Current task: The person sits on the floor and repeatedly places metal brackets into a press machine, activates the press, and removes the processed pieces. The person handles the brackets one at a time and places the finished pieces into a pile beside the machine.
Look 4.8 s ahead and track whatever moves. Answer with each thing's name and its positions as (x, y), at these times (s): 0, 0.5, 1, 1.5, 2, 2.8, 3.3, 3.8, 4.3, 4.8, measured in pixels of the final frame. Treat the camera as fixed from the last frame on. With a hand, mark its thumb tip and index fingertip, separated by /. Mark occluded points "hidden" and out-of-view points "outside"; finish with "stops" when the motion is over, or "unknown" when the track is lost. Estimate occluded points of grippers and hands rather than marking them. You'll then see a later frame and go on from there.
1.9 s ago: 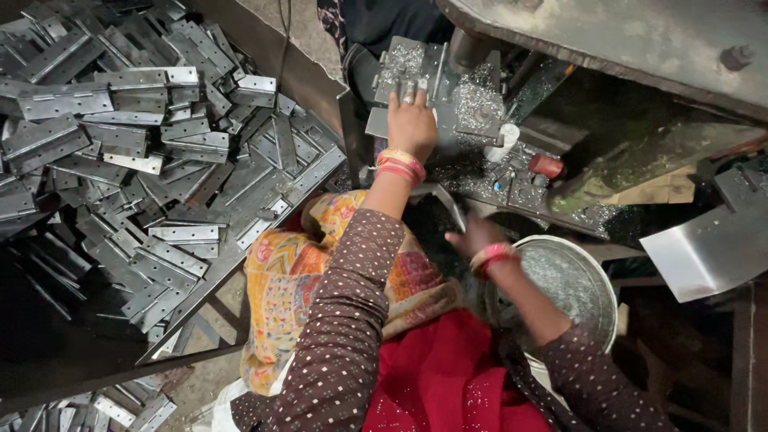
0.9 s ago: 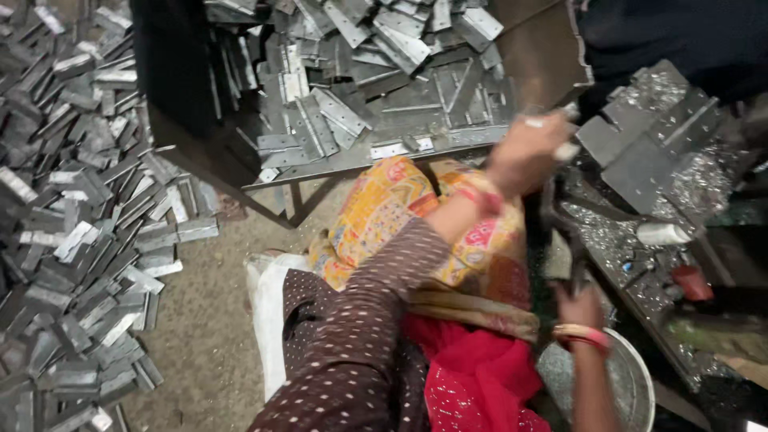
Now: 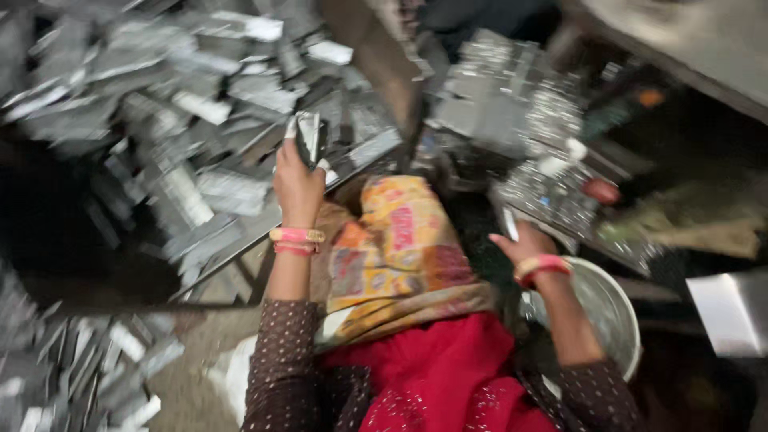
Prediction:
bent metal lever handle: (504, 216) (504, 212) (487, 225) (494, 214) (498, 210) (487, 225) (506, 214) (511, 219) (507, 208) (488, 225)
steel hinge bracket: (308, 138) (505, 138) (501, 118) (506, 105) (505, 91) (512, 75) (508, 138) (517, 111) (504, 135) (506, 120)
left hand: (319, 167)/(292, 135) (511, 173)/(499, 156) (497, 152)/(491, 143) (497, 139)/(492, 133) (499, 134)/(497, 136) (505, 112)/(502, 113) (500, 186)/(495, 174) (532, 139)/(536, 133) (501, 170)/(486, 147) (497, 155)/(490, 140)
right hand: (494, 236)/(515, 228) (491, 243)/(520, 231) (479, 256)/(499, 251) (484, 249)/(507, 239) (488, 243)/(514, 230) (478, 252)/(498, 248) (514, 218)/(544, 207) (524, 217)/(560, 207) (519, 218)/(553, 206) (481, 253)/(501, 241)

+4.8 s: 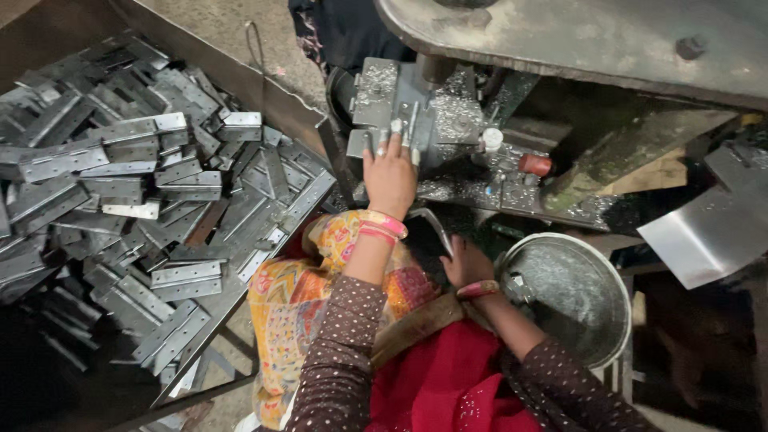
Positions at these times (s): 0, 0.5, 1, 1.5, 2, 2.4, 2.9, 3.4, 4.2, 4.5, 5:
bent metal lever handle: (437, 227) (437, 227) (438, 214) (442, 211) (453, 211) (442, 193) (456, 209) (444, 219) (445, 208) (443, 225) (441, 220)
steel hinge bracket: (410, 130) (410, 114) (410, 106) (406, 95) (363, 144) hidden hidden hidden hidden hidden hidden
steel hinge bracket: (172, 336) (172, 336) (172, 336) (172, 336) (167, 333) (163, 331) (156, 331) (379, 170) (412, 132) (412, 121) (411, 129)
left hand: (413, 163)/(403, 151) (411, 146)/(404, 140) (414, 143)/(412, 140) (411, 134)/(408, 133) (399, 157)/(391, 147) (163, 321)/(133, 315) (172, 333)/(167, 322) (382, 204)/(383, 194) (421, 176)/(410, 164) (418, 164)/(412, 159) (415, 165)/(407, 165)
right hand: (439, 255)/(455, 238) (441, 253)/(458, 239) (441, 248)/(460, 225) (440, 245)/(461, 225) (446, 244)/(468, 226) (454, 228)/(480, 227) (454, 238)/(474, 229) (446, 251)/(467, 240) (445, 241)/(470, 225) (443, 252)/(464, 237) (443, 252)/(464, 235)

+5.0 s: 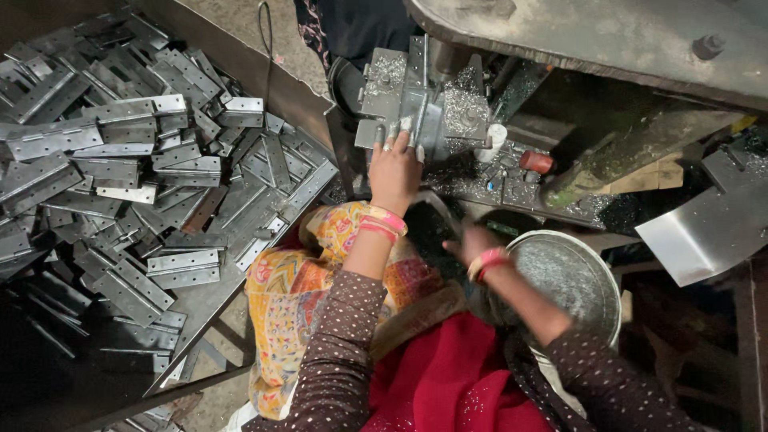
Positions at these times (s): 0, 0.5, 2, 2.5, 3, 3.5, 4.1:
steel hinge bracket: (418, 118) (415, 106) (422, 93) (415, 83) (435, 146) (424, 123) (431, 111)
left hand: (419, 154)/(411, 154) (419, 138)/(415, 135) (428, 133)/(421, 137) (417, 114)/(416, 119) (426, 188)/(422, 171) (433, 135)/(431, 127) (429, 150)/(420, 140)
right hand: (442, 242)/(463, 226) (441, 234)/(465, 216) (440, 248)/(459, 229) (437, 250)/(456, 233) (456, 205)/(488, 180) (460, 203)/(495, 178) (448, 229)/(471, 206)

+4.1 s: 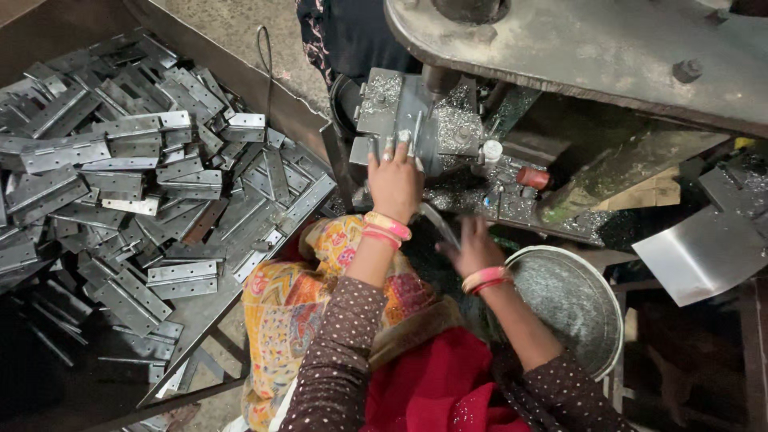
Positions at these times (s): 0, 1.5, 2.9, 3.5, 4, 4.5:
bent metal lever handle: (438, 222) (434, 228) (442, 203) (437, 223) (435, 219) (432, 233)
steel hinge bracket: (415, 134) (412, 110) hidden hidden hidden hidden
steel hinge bracket: (182, 278) (182, 278) (171, 266) (308, 161) (408, 150) (384, 114)
left hand: (418, 170)/(410, 160) (420, 153)/(414, 154) (164, 266)/(165, 244) (283, 187)/(283, 157) (419, 192)/(403, 176) (388, 154)/(379, 145)
right hand: (439, 247)/(462, 224) (431, 261)/(453, 245) (448, 237)/(476, 228) (438, 254)/(460, 238) (436, 254)/(460, 238) (432, 263)/(451, 255)

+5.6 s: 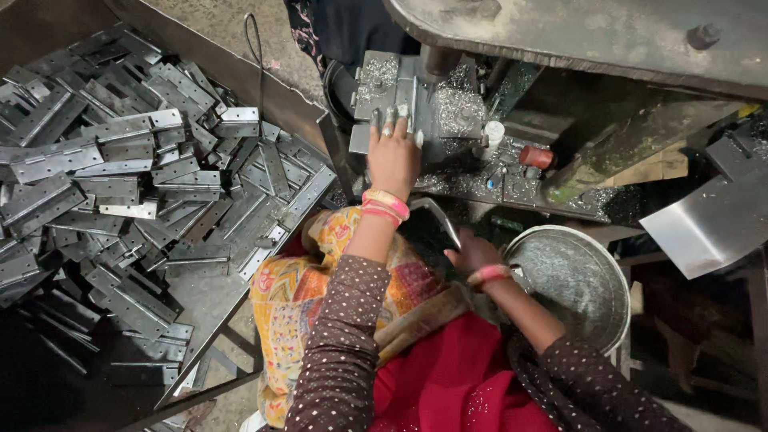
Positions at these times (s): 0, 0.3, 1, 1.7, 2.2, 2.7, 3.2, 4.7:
steel hinge bracket: (410, 110) (409, 110) (409, 100) (413, 99) (410, 83) (410, 83) (411, 81) (419, 128)
left hand: (416, 141)/(409, 140) (415, 149)/(407, 145) (414, 132)/(412, 133) (418, 142)/(414, 143) (411, 122)/(409, 122) (410, 120)/(408, 124) (414, 119)/(409, 125) (427, 164)/(417, 154)
right hand: (447, 250)/(466, 237) (446, 247)/(466, 229) (443, 241)/(464, 224) (445, 246)/(464, 232) (444, 241)/(466, 225) (444, 242)/(465, 226) (440, 251)/(460, 235) (453, 218)/(478, 196)

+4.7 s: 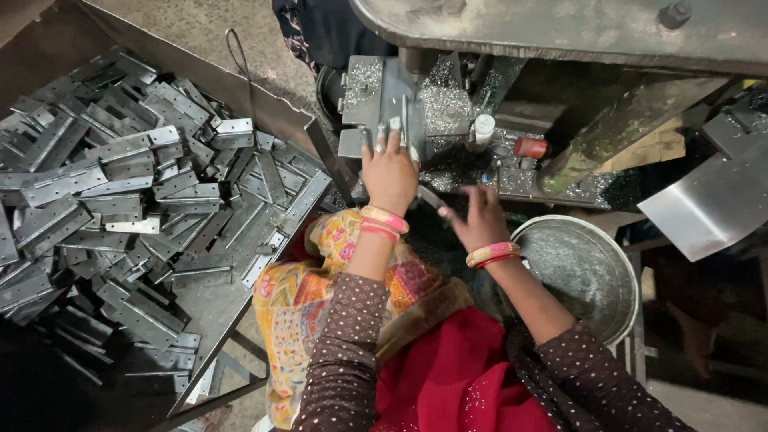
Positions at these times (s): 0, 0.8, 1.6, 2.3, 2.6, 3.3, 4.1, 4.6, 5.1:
bent metal lever handle: (432, 199) (435, 218) (435, 211) (454, 197) (441, 176) (438, 202) (437, 203) (434, 211) (434, 217)
steel hinge bracket: (402, 126) (398, 106) (397, 96) (287, 178) hidden hidden hidden hidden hidden
steel hinge bracket: (142, 312) (142, 312) (142, 312) (142, 312) (142, 312) (238, 189) (397, 124) (395, 120) (392, 107)
left hand: (413, 160)/(402, 152) (400, 142)/(394, 133) (406, 143)/(400, 139) (307, 190)/(300, 182) (173, 277)/(133, 288) (242, 219)/(237, 207) (408, 157)/(400, 147) (403, 156)/(395, 148) (402, 146)/(395, 141)
right hand: (443, 213)/(467, 190) (440, 242)/(456, 232) (442, 246)/(460, 229) (452, 223)/(474, 211) (453, 208)/(482, 198) (440, 227)/(461, 210) (440, 234)/(461, 218) (439, 245)/(458, 222) (437, 248)/(455, 233)

